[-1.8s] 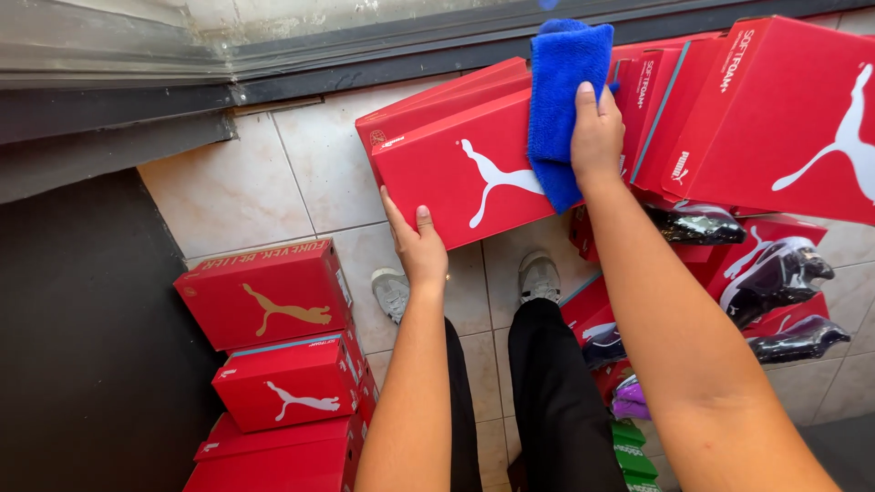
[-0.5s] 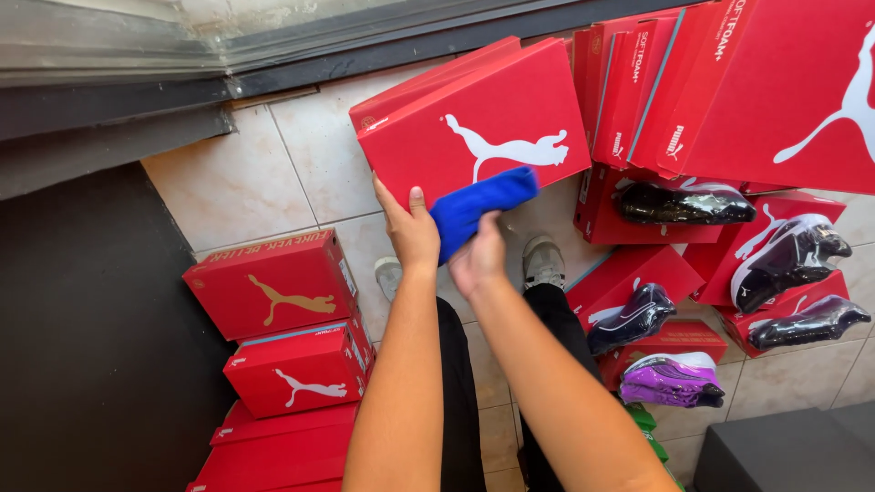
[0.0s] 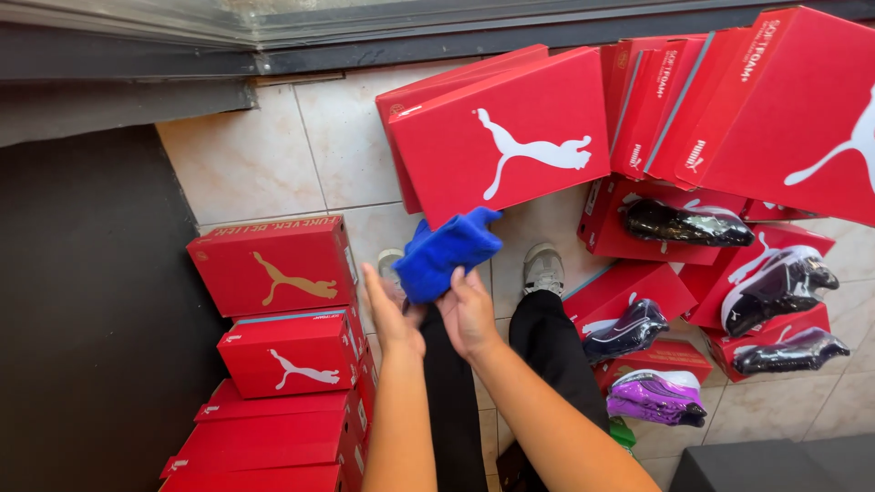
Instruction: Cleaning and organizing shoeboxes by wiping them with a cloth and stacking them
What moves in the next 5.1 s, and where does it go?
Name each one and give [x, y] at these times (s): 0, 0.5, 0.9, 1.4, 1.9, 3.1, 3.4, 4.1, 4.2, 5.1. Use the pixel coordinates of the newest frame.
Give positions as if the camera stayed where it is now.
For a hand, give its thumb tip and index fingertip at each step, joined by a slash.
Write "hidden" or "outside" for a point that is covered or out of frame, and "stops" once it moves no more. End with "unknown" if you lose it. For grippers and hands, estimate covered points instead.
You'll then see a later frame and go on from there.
blue microfiber cloth: [446, 254] [338, 200] [392, 139] [413, 195] [416, 116] [578, 142] [591, 124] [597, 298] [569, 306] [574, 316]
red Puma shoebox with white logo: [500, 137] [500, 137] [509, 134] [514, 132] [521, 125] [497, 125] [496, 123] [470, 190] [472, 184] [460, 208]
left hand: [363, 260]/[379, 258] [379, 229]/[363, 224] [403, 143]/[398, 140] [424, 200]/[418, 190] [407, 158]/[393, 135] [422, 181]/[389, 146] [434, 166]/[398, 141] [315, 283]/[347, 252] [319, 287]/[362, 255] [318, 283]/[334, 250]
right hand: [459, 266]/[454, 240] [524, 198]/[557, 161] [529, 175]/[586, 118] [529, 176]/[589, 119] [528, 168]/[586, 117] [509, 182]/[533, 151] [571, 113]/[604, 98] [604, 307]/[606, 243] [597, 320]/[561, 284] [562, 310]/[575, 266]

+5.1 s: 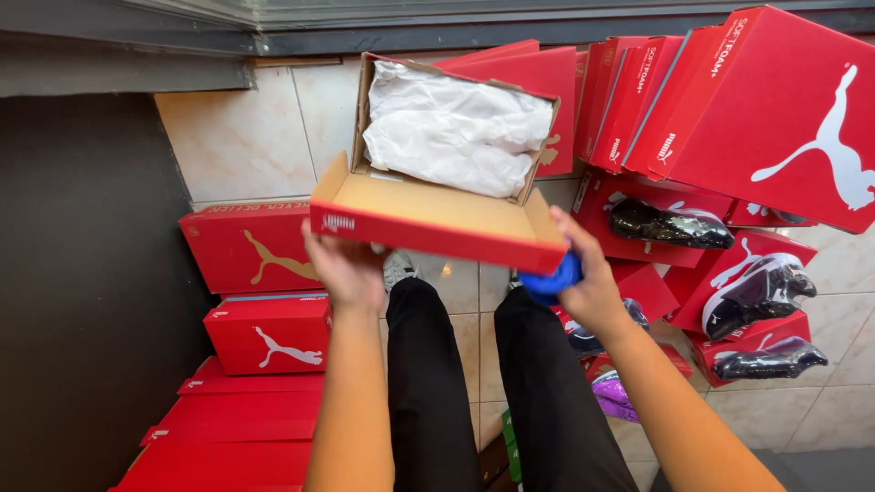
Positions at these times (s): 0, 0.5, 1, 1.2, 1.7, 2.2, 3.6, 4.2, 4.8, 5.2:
blue microfiber cloth: [551, 277] [471, 233] [407, 220] [385, 169] [429, 187] [452, 216] [521, 217] [429, 326] [311, 384] [297, 396]
red Puma shoebox with white logo: [448, 161] [428, 171] [441, 172] [444, 156] [429, 164] [431, 162] [461, 123] [363, 238] [271, 342] [266, 345]
left hand: [306, 222]/[324, 200] [356, 270]/[347, 271] [332, 259]/[329, 241] [334, 253]/[323, 239] [316, 248]/[307, 235] [315, 243]/[302, 234] [386, 124]/[359, 120] [239, 302]/[226, 292] [152, 429]/[176, 412] [203, 406]/[197, 423]
right hand: [540, 273]/[554, 227] [475, 247]/[471, 192] [404, 256]/[380, 231] [364, 203]/[350, 169] [409, 208]/[402, 176] [429, 234]/[429, 203] [502, 186]/[516, 169] [410, 306]/[426, 251] [285, 377]/[286, 330] [271, 389]/[276, 342]

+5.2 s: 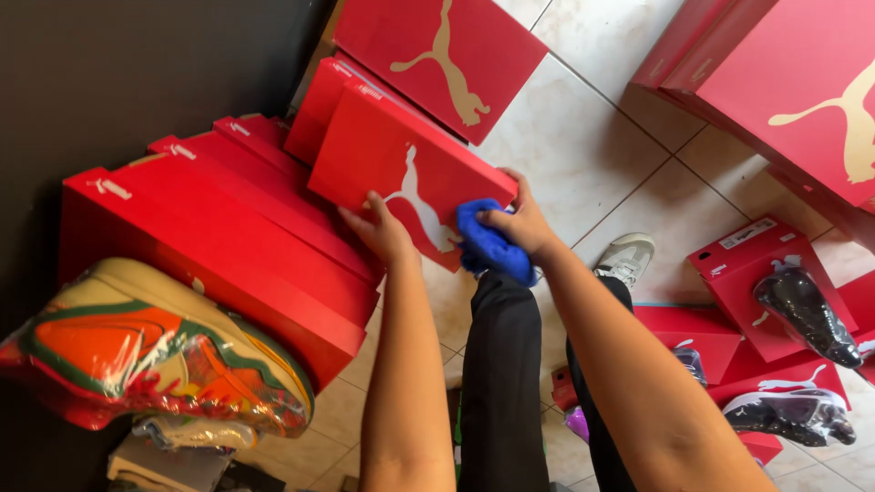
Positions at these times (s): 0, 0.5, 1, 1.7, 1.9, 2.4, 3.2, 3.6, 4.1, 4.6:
blue microfiber cloth: [492, 243] [451, 230] [783, 256] outside outside outside outside outside outside outside
red Puma shoebox with white logo: [410, 175] [370, 135] outside stops
left hand: [370, 191]/[336, 207] [383, 183]/[349, 164] [583, 194]/[583, 170] outside outside outside outside outside outside outside
right hand: [476, 217]/[497, 169] [432, 205]/[474, 156] [862, 223]/[815, 216] outside outside outside outside outside outside outside

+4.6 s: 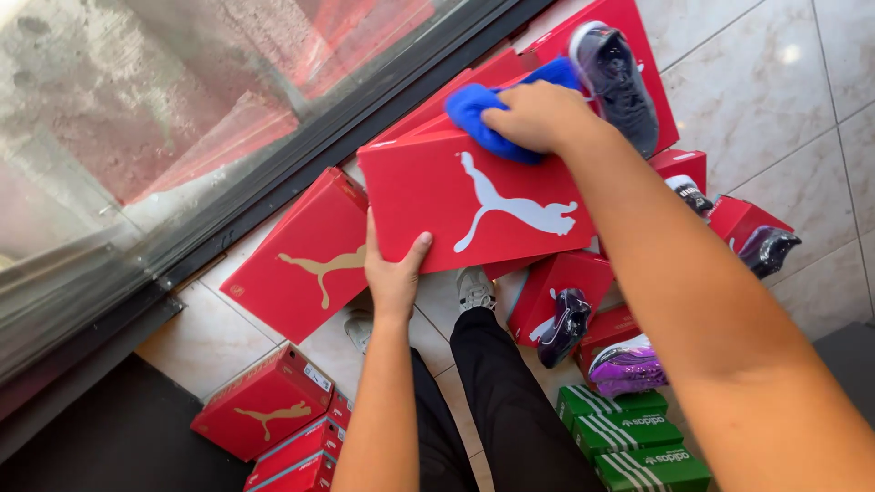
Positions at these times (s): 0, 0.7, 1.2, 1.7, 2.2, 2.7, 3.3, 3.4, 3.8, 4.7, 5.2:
blue microfiber cloth: [503, 112] [366, 134] [379, 231] [368, 226] [367, 188] [370, 182] [420, 223] [399, 186] [501, 273] [454, 255] [439, 361]
large red Puma Softfoam shoebox with white logo: [479, 195] [449, 188] [466, 185] [474, 175] [487, 169] [496, 157] [493, 172] [489, 157] [491, 151] [492, 151] [499, 178]
left hand: [425, 239]/[373, 212] [416, 235]/[364, 215] [327, 262]/[320, 225] [347, 225]/[337, 211] [352, 185]/[367, 180] [331, 169]/[341, 158] [405, 214]/[388, 202] [389, 181]/[373, 167] [477, 250]/[477, 237] [439, 235]/[425, 221] [431, 314]/[437, 298]
right hand: [491, 111]/[503, 117] [383, 131]/[394, 125] [399, 234]/[393, 202] [476, 209]/[511, 140] [487, 205]/[524, 138] [501, 184]/[551, 127] [533, 192]/[563, 142] [532, 185]/[562, 139] [529, 177]/[564, 137] [518, 154]/[538, 85] [556, 295]/[562, 247]

